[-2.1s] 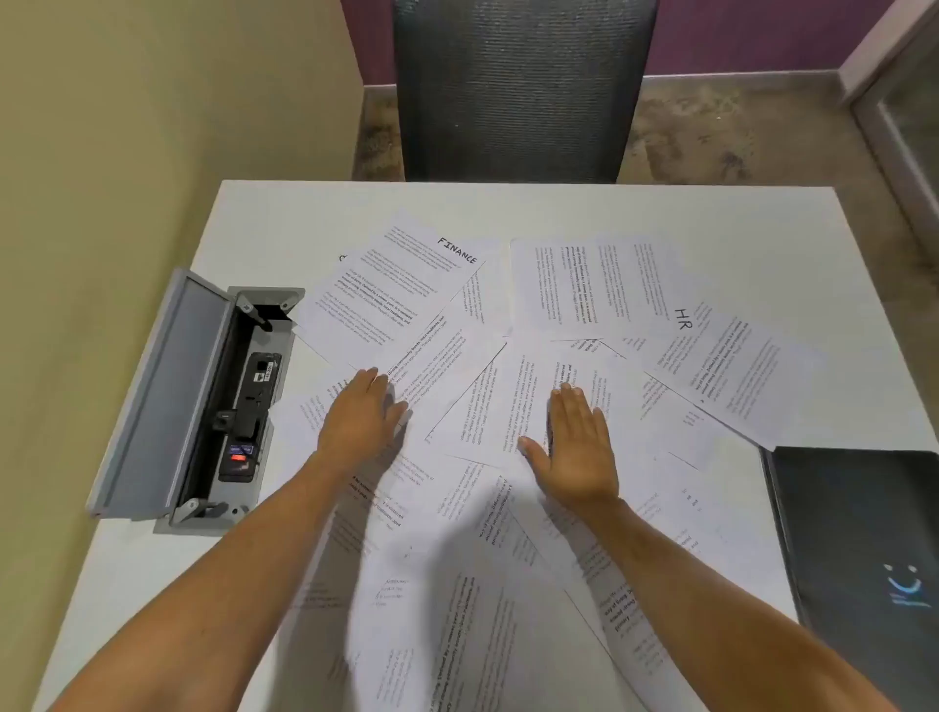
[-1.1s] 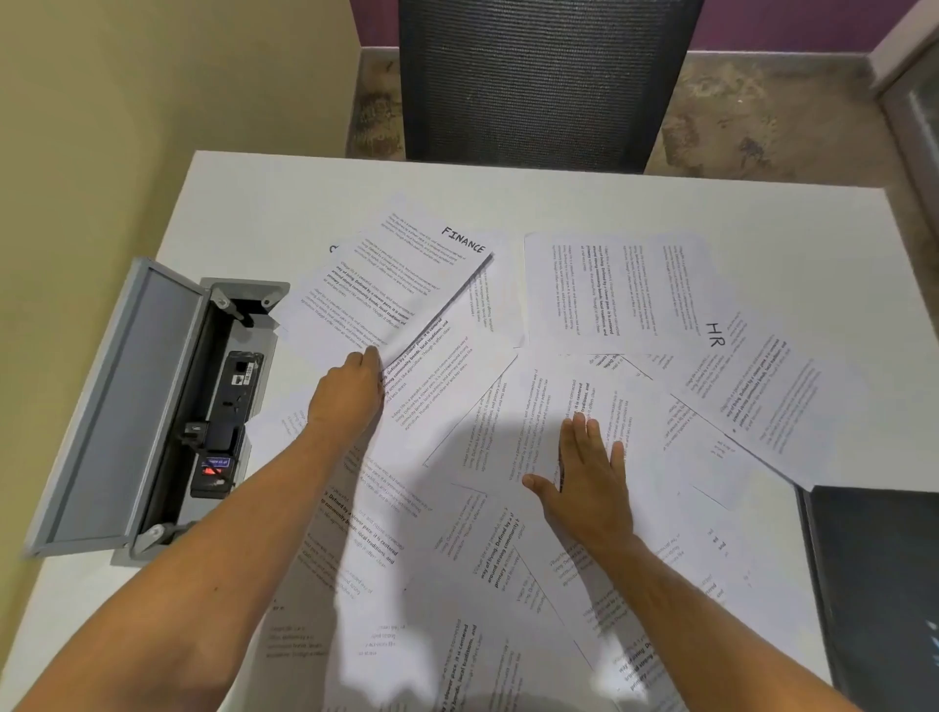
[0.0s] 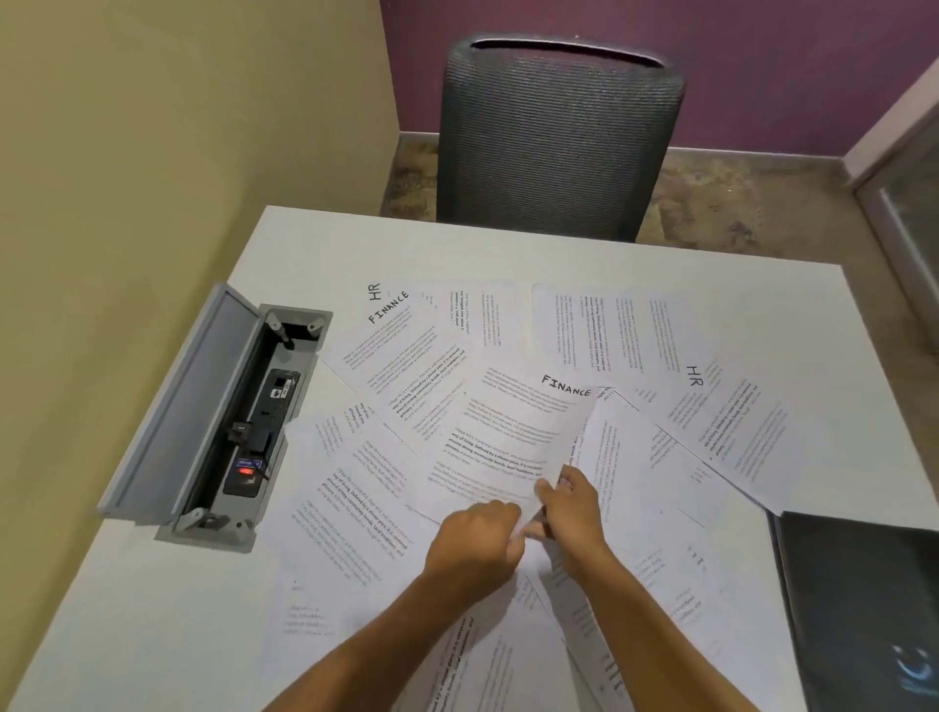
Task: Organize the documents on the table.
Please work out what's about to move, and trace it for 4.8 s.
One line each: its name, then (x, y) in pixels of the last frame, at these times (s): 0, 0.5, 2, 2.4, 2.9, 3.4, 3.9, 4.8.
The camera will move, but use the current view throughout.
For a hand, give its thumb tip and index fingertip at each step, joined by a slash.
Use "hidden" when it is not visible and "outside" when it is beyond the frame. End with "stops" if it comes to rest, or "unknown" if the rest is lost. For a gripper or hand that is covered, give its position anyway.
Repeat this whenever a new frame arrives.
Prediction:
printed sheet labeled FINANCE: (506, 448) (546, 486) (570, 551) (587, 590) (616, 604) hidden hidden hidden
printed sheet labeled FINANCE: (408, 367) (408, 367) (426, 441) (513, 585) (533, 639) (553, 659) (582, 669) (630, 642)
left hand: (524, 526)/(508, 535) (410, 421)/(388, 431) (409, 449)/(393, 413) (459, 570)/(445, 506) (471, 628)/(464, 600) (494, 655)/(483, 601) (501, 609)/(486, 593) (483, 484)/(436, 450)
right hand: (541, 482)/(540, 477) (616, 538)/(621, 537) (639, 607)/(640, 608) (633, 638)/(623, 638) (618, 657)/(601, 641) (630, 651)/(605, 649) (622, 685)/(627, 648) (669, 698)/(676, 678)

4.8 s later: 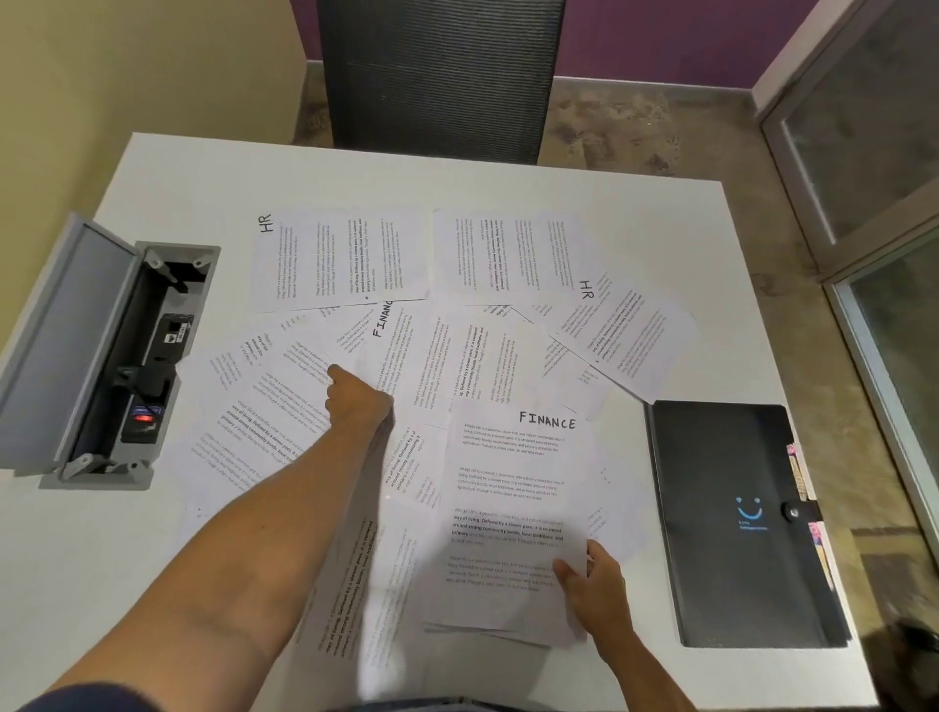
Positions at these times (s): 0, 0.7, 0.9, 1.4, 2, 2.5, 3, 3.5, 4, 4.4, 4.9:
printed sheet labeled FINANCE: (511, 517) (510, 517) (509, 517) (546, 508) (410, 582) (408, 579) (474, 532) (529, 534) (570, 542) (612, 535) (646, 525)
printed sheet labeled FINANCE: (448, 360) (358, 409) (323, 439) (411, 524) (403, 405) (403, 409) (498, 390) (569, 399) (607, 413) (656, 412) (687, 412)
printed sheet labeled SPORTS: (370, 587) (370, 587) (370, 587) (370, 587) (370, 587) (370, 587) (370, 587) (351, 575) (362, 569) (384, 597) (434, 604)
left hand: (384, 403)/(337, 376) (287, 430)/(277, 416) (255, 429)/(251, 422) (304, 433)/(310, 420) (332, 458)/(336, 445) (342, 470)/(313, 441) (297, 535)/(285, 519) (416, 690)/(392, 581) (383, 651)/(388, 603) (421, 671)/(444, 626) (429, 663)/(459, 650)
right hand: (554, 563)/(560, 548) (558, 563)/(564, 540) (553, 563)/(568, 536) (539, 557)/(542, 529) (470, 583)/(467, 549) (478, 549)/(463, 534) (524, 556)/(528, 523) (573, 563)/(580, 533) (613, 577)/(616, 557) (651, 569)/(654, 551) (669, 575)/(673, 557)

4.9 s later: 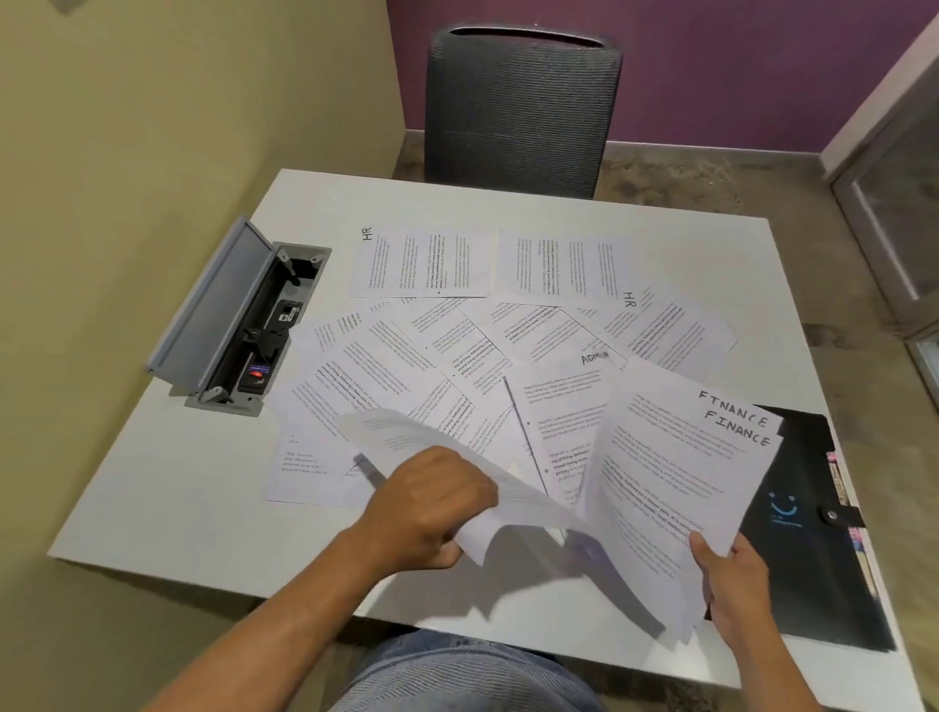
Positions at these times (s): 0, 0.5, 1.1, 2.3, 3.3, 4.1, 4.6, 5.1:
printed sheet labeled FINANCE: (672, 492) (603, 488) (579, 459) (509, 439) (536, 448) (555, 438) (537, 432) (527, 428)
printed sheet labeled FINANCE: (719, 399) (645, 386) (603, 335) (523, 317) (557, 327) (580, 320) (564, 312) (558, 312)
printed sheet labeled SPORTS: (477, 477) (409, 462) (410, 466) (410, 466) (410, 466) (410, 466) hidden hidden
printed sheet labeled SPORTS: (308, 467) (308, 467) (308, 467) (284, 414) (292, 385) (422, 457) (416, 447) (416, 447)
printed sheet labeled SPORTS: (357, 382) (357, 382) (357, 382) (357, 382) (357, 382) (357, 382) (352, 356) (350, 353)
left hand: (469, 513)/(493, 495) (363, 549)/(384, 534) (328, 483)/(325, 477) (246, 435)/(243, 433) (233, 438)/(219, 434) (341, 470)/(340, 466) (340, 400)/(310, 382) (338, 397)/(318, 378)
right hand: (691, 536)/(698, 524) (636, 518)/(640, 503) (607, 472)/(610, 453) (541, 449)/(543, 427) (566, 456)/(569, 434) (582, 449)/(587, 430) (566, 443)/(573, 425) (558, 444)/(564, 424)

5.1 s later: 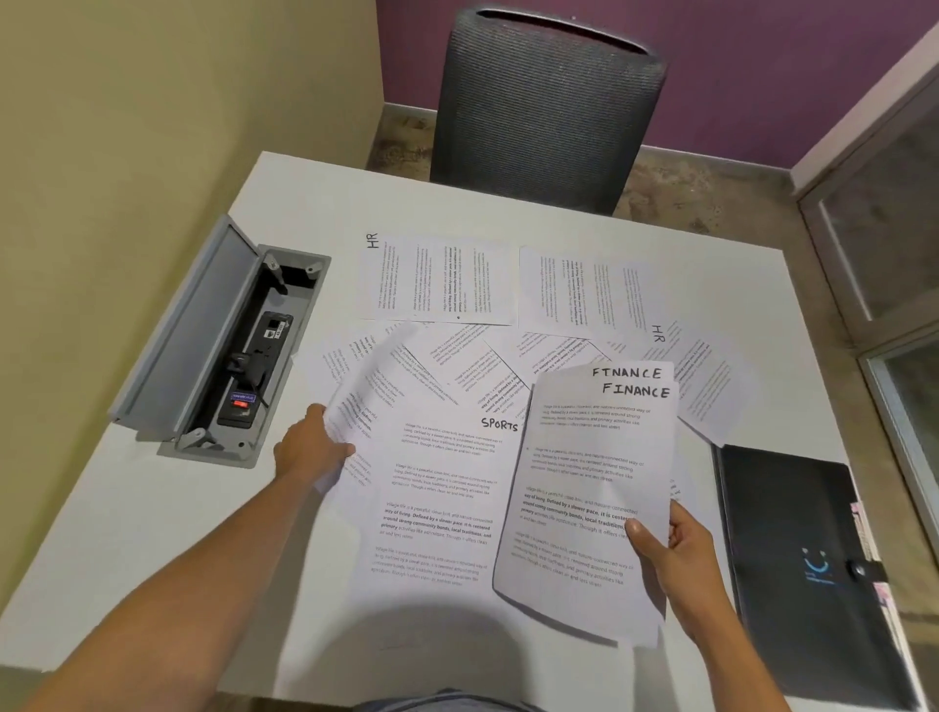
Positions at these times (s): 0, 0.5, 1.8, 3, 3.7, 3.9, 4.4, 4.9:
printed sheet labeled FINANCE: (587, 502) (598, 512) (639, 515) (611, 500) (641, 525) (659, 535) (663, 542) (645, 504)
printed sheet labeled FINANCE: (622, 371) (633, 380) (683, 379) (652, 367) (693, 390) (716, 400) (723, 406) (696, 368)
printed sheet labeled SPORTS: (374, 404) (339, 410) (559, 637) (559, 637) (559, 637) (559, 637) (559, 637) hidden
printed sheet labeled HR: (349, 357) (349, 357) (349, 357) (332, 358) (415, 454) (444, 484) (452, 493) (452, 493)
left hand: (352, 446)/(326, 422) (302, 443)/(287, 437) (375, 467)/(350, 459) (299, 415)/(287, 404) (363, 514)/(351, 500) (379, 538)/(361, 525) (379, 521)/(343, 502) (440, 412)/(417, 394)
right hand: (627, 525)/(630, 500) (631, 532)/(635, 507) (673, 541)/(676, 513) (649, 525)/(652, 503) (681, 550)/(683, 522) (696, 561)/(702, 534) (702, 567)/(708, 542) (685, 533)/(684, 504)

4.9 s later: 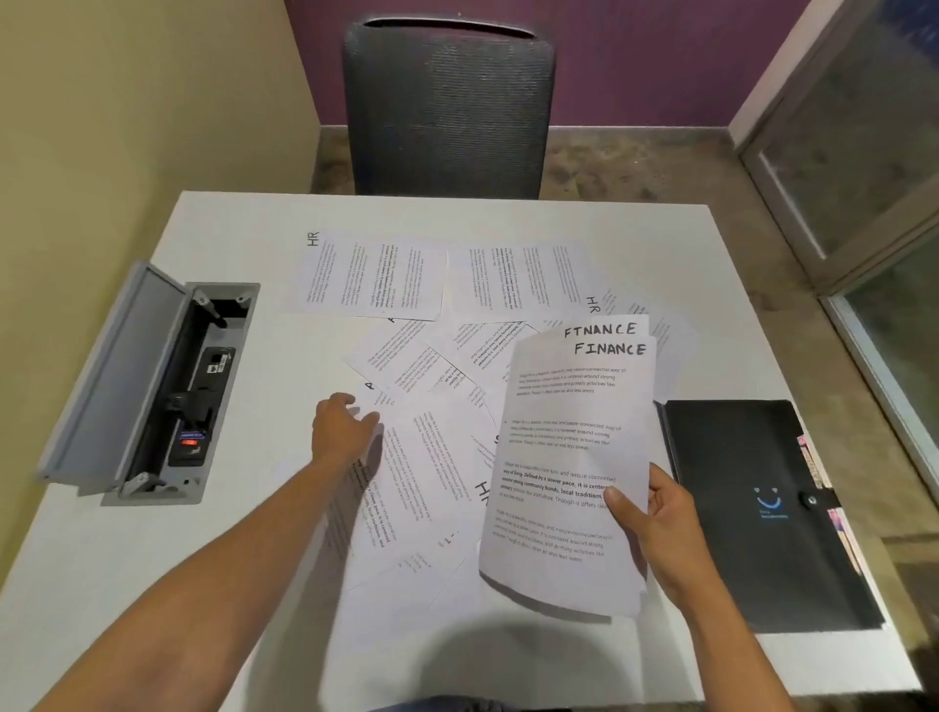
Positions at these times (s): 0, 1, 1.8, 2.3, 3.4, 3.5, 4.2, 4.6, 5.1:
printed sheet labeled FINANCE: (568, 470) (561, 492) (564, 511) (569, 519) (606, 500) (607, 486) hidden hidden hidden
printed sheet labeled FINANCE: (596, 329) (569, 372) (568, 384) (589, 414) (565, 379) (556, 384) (513, 387) (538, 348) hidden
printed sheet labeled FINANCE: (411, 363) (418, 352) (379, 334) (403, 398) (523, 538) (525, 549) (502, 527) (504, 459) (501, 483)
left hand: (376, 415)/(353, 402) (380, 369)/(365, 361) (357, 375)/(346, 363) (382, 360)/(379, 356) (451, 436)/(435, 441) (459, 450)/(424, 436) (452, 505)/(444, 483) (442, 452)/(423, 422) (450, 491)/(440, 471)
right hand: (605, 491)/(606, 463) (602, 499)/(598, 476) (598, 516)/(599, 493) (609, 520)/(610, 505) (589, 541)/(584, 507) (585, 545)/(579, 508) (577, 503)/(555, 480) (564, 465)/(564, 440) (542, 491)/(548, 466)

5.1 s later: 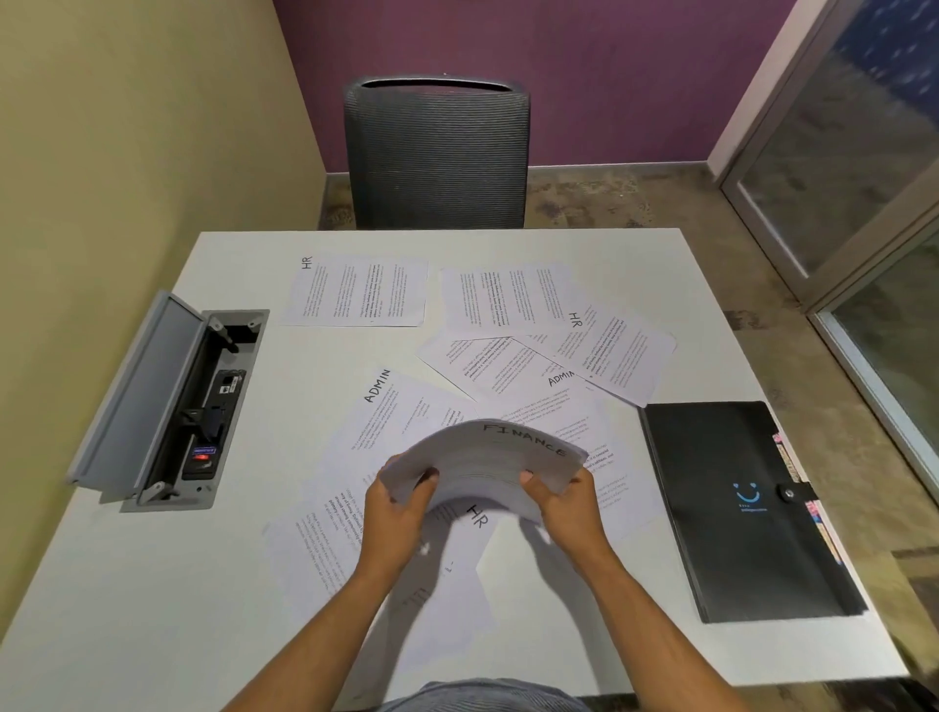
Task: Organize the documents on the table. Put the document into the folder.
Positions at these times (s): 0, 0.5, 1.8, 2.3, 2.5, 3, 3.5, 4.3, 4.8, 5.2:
printed sheet labeled FINANCE: (481, 462) (484, 473) (472, 452) (472, 480) (474, 480) (526, 497) (543, 487) (595, 569) (728, 553) (811, 526)
left hand: (437, 474)/(428, 453) (445, 484)/(434, 468) (379, 478)/(375, 458) (396, 490)/(390, 479) (391, 478)/(389, 463) (397, 473)/(390, 462) (513, 503)/(485, 483) (546, 535)/(538, 497) (693, 522)/(668, 496) (723, 505)/(713, 492)
right hand: (522, 475)/(527, 452) (523, 490)/(531, 465) (569, 466)/(576, 443) (550, 489)/(554, 469) (556, 484)/(561, 467) (612, 492)/(616, 469) (613, 534)/(621, 507) (656, 593)/(652, 578) (770, 554)/(757, 537) (870, 538)/(849, 520)

